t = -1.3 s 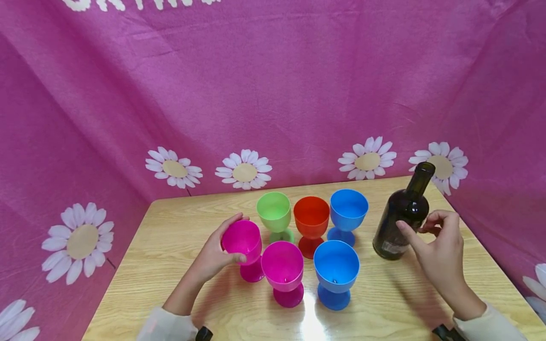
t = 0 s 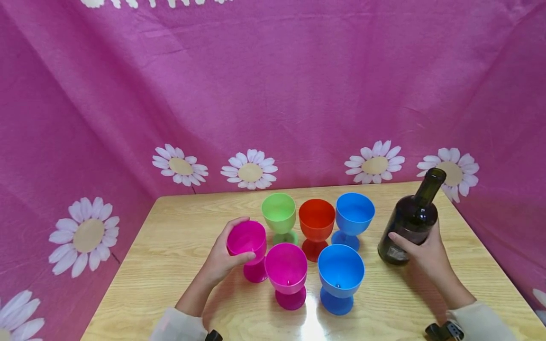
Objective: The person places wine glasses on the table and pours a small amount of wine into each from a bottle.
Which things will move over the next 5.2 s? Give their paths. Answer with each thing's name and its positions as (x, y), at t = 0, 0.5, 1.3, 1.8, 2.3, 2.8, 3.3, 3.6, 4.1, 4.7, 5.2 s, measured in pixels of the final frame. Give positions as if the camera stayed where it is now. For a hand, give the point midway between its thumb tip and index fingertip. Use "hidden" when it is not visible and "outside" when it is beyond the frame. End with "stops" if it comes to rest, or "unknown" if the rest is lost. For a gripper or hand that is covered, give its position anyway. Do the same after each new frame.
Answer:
dark green wine bottle: (410, 220) (410, 220) (410, 220) (410, 215) (395, 207) (371, 204) (350, 208) (341, 211) (333, 211) (326, 213) (325, 212)
right hand: (405, 214) (405, 214) (405, 213) (401, 212) (386, 208) (365, 207) (348, 210) (339, 212) (333, 211) (322, 213) (321, 212)

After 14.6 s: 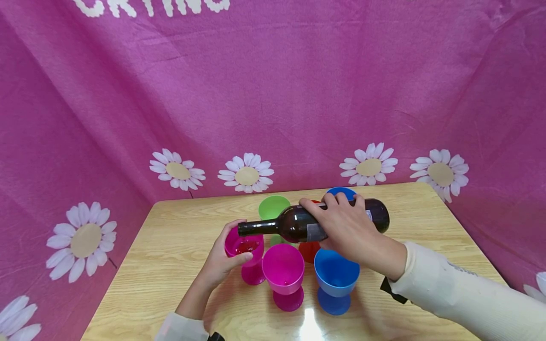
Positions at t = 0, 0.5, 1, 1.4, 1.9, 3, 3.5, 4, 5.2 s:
dark green wine bottle: (313, 223) (313, 222) (314, 222) (314, 222) hidden (322, 222) (327, 222) (341, 222) (385, 232)

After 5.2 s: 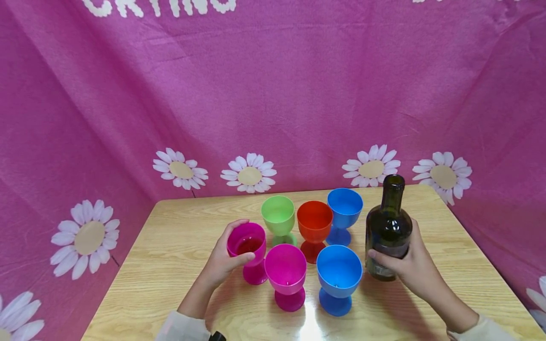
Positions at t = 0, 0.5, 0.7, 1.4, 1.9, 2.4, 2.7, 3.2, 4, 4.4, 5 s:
dark green wine bottle: (388, 233) (395, 236) (397, 239) stops
left hand: (256, 233) (257, 233) (256, 233) (257, 233) (256, 233) (256, 232) (254, 232) (268, 233) (299, 254) stops
right hand: (380, 225) (387, 227) (390, 229) (392, 233) stops

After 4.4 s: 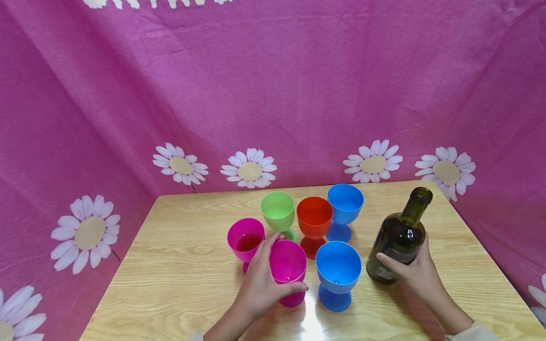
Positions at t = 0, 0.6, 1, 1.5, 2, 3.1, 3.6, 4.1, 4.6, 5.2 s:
dark green wine bottle: (398, 240) (398, 240) (398, 239) (400, 238) (391, 233) (371, 231) (370, 230) stops
right hand: (391, 231) (391, 231) (391, 231) (393, 228) (384, 228) (365, 227) stops

